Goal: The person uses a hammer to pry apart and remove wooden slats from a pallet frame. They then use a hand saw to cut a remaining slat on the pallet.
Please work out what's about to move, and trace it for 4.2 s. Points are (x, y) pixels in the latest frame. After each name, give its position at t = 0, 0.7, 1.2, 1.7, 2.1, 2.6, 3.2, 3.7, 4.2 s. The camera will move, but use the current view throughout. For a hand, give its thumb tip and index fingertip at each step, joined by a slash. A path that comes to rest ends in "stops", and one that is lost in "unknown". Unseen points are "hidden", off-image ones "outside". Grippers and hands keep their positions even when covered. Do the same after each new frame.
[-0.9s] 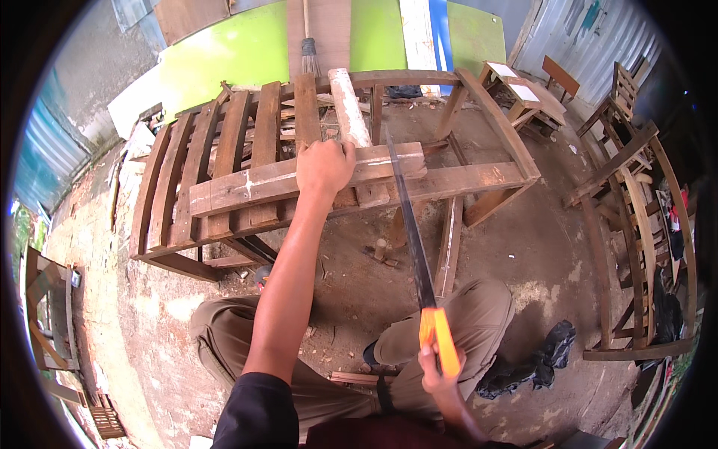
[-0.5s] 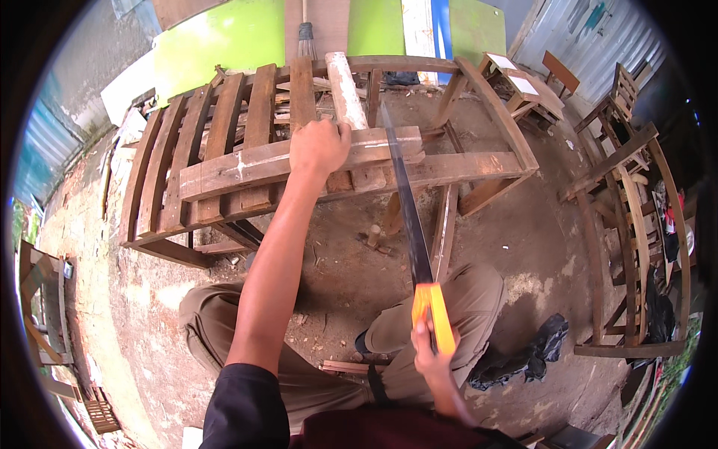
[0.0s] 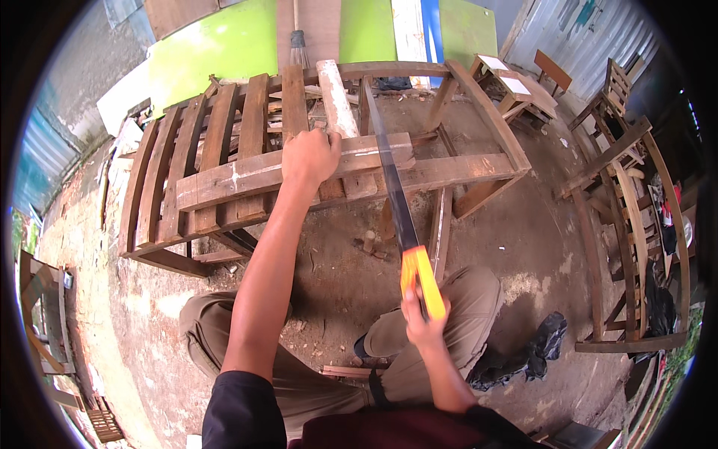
hand saw with yellow-orange handle: (402, 213) (411, 280) (408, 275) (405, 253) (389, 160) (382, 142) (387, 172) (388, 146) (386, 155)
right hand: (405, 291)/(405, 297) (412, 354)/(416, 358) (409, 339)/(409, 335) (405, 317)/(405, 319) (395, 239)/(394, 250) (387, 215)/(388, 231) (393, 250)/(393, 259) (395, 222)/(393, 238) (392, 231)/(391, 242)

